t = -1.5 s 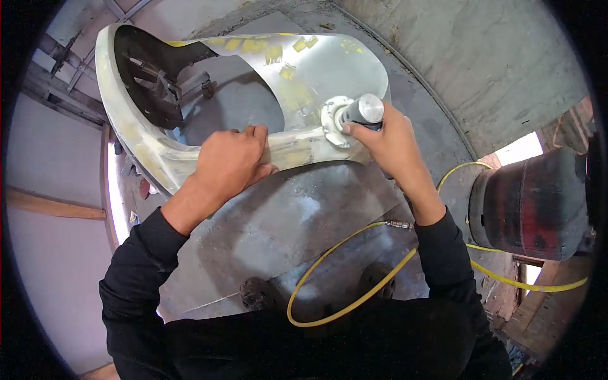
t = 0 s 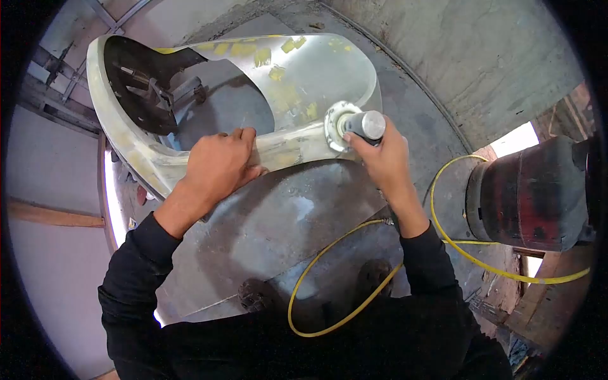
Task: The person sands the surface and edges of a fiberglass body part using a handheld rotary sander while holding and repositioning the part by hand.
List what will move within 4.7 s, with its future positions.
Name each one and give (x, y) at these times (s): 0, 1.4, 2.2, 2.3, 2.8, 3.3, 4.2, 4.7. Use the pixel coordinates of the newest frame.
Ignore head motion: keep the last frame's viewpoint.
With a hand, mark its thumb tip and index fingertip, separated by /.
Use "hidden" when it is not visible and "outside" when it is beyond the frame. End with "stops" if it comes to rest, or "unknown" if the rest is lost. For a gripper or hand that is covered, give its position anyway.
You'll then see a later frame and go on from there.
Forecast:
pneumatic rotary sander: (357, 125) (323, 104) (339, 104) (334, 106) (362, 120) (384, 127) (378, 140) (377, 139)
left hand: (258, 172)/(244, 142) (260, 172)/(244, 144) (260, 171)/(244, 143) (260, 171)/(244, 143) (269, 180)/(293, 124) (316, 166)/(338, 116) (308, 171)/(332, 141) (289, 180)/(317, 133)
right hand: (348, 134)/(360, 120) (318, 117)/(331, 99) (332, 115)/(346, 98) (328, 117)/(341, 99) (352, 128)/(365, 112) (376, 135)/(387, 124) (372, 149)/(382, 139) (370, 148)/(377, 138)

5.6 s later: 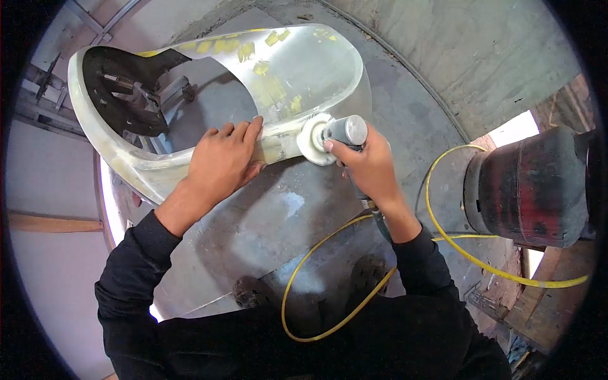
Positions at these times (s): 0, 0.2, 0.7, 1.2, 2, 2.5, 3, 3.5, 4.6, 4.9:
pneumatic rotary sander: (338, 134) (343, 132) (337, 133) (340, 132) (354, 130) (344, 132) (340, 132) (338, 133) (329, 135) (338, 134)
right hand: (328, 141)/(337, 136) (331, 140)/(339, 136) (327, 141)/(334, 137) (330, 140)/(336, 136) (344, 138)/(352, 132) (332, 141)/(340, 136) (329, 140)/(337, 134) (327, 144)/(335, 137) (319, 145)/(329, 136) (328, 141)/(335, 136)

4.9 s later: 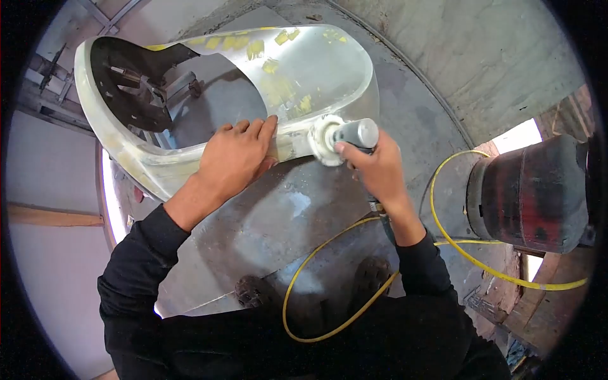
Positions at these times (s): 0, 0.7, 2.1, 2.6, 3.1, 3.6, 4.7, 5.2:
pneumatic rotary sander: (350, 136) (351, 135) (344, 137) (346, 136) (331, 140) (342, 137) (375, 133) (364, 131)
left hand: (268, 164)/(269, 118) (269, 164)/(270, 117) (268, 165)/(270, 118) (269, 164)/(271, 118) (270, 165)/(272, 118) (267, 162)/(272, 117) (275, 171)/(311, 127) (285, 159)/(301, 106)
right hand: (340, 143)/(346, 137) (342, 143)/(353, 132) (331, 147)/(342, 135) (332, 144)/(340, 135) (322, 148)/(332, 138) (330, 145)/(339, 138) (366, 140)/(374, 133) (354, 137)/(362, 132)

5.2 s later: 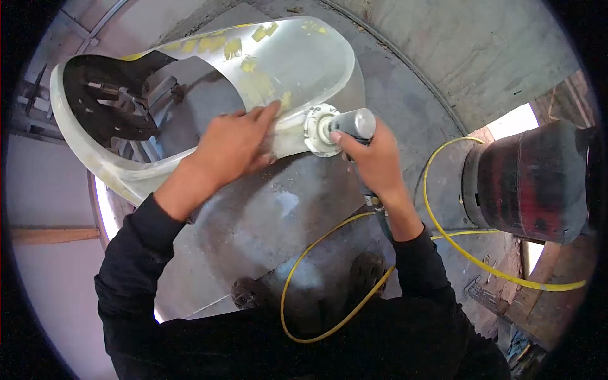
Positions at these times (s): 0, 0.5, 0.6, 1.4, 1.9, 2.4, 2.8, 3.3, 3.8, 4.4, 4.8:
pneumatic rotary sander: (345, 126) (331, 130) (336, 129) (325, 133) (321, 136) (314, 137) (319, 135) (336, 126) (317, 136) (306, 137) (307, 138)
left hand: (265, 161)/(277, 104) (242, 170)/(241, 127) (242, 171)/(240, 130) (243, 169)/(240, 130) (243, 167)/(234, 135) (245, 166)/(236, 134) (244, 167)/(238, 132) (245, 169)/(242, 130) (245, 165)/(243, 128) (248, 164)/(243, 129) (247, 162)/(239, 132)
right hand: (334, 134)/(344, 127) (320, 138)/(331, 130) (323, 137)/(334, 128) (314, 143)/(326, 132) (312, 145)/(324, 135) (306, 147)/(319, 133) (310, 142)/(321, 135) (325, 134)/(334, 123) (306, 147)/(322, 132) (293, 151)/(310, 134) (295, 146)/(310, 131)

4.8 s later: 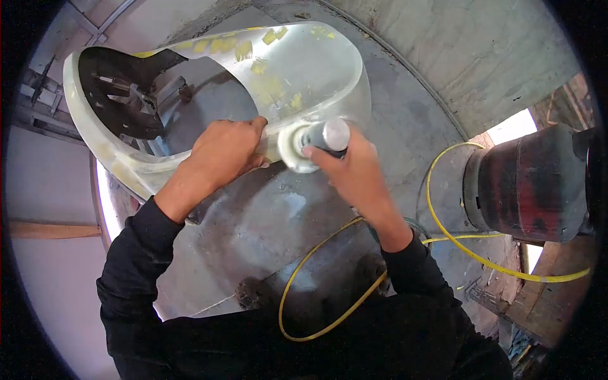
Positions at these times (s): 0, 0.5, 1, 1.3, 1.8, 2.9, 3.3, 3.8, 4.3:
pneumatic rotary sander: (321, 139) (370, 134) (374, 140) (370, 140) (340, 131) (342, 129) (350, 128) (383, 134) (381, 101)
white fiberglass body part with yellow patches: (230, 101) (231, 101) (237, 99) (233, 101) (235, 98) (232, 101) (231, 100) (233, 101) (241, 82)
left hand: (261, 161)/(254, 132) (281, 163)/(319, 120) (272, 170)/(309, 122) (279, 163)/(318, 118) (249, 168)/(240, 137) (255, 163)/(246, 135) (253, 167)/(249, 131) (241, 157)/(267, 119) (226, 137)/(242, 50)
right hand: (311, 147)/(324, 133) (362, 137)/(370, 133) (368, 144)/(374, 139) (361, 147)/(369, 139) (331, 137)/(344, 130) (330, 137)/(339, 130) (342, 132)/(348, 126) (373, 140)/(380, 136) (370, 109)/(387, 101)

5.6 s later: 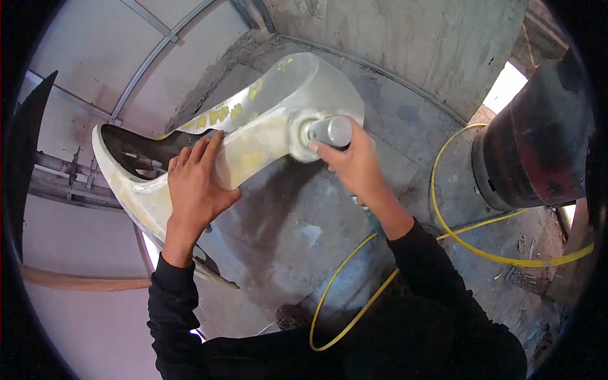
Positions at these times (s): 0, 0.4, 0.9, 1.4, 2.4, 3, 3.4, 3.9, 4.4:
pneumatic rotary sander: (325, 132) (324, 137) (325, 125) (321, 132) (322, 132) (313, 150) (333, 140) (316, 147) (328, 137)
right hand: (311, 144)/(324, 125) (312, 147)/(327, 129) (313, 137)/(331, 116) (310, 142)/(326, 116) (310, 144)/(325, 123) (300, 163)/(314, 140) (319, 150)/(333, 132) (307, 157)/(324, 133) (313, 148)/(330, 125)

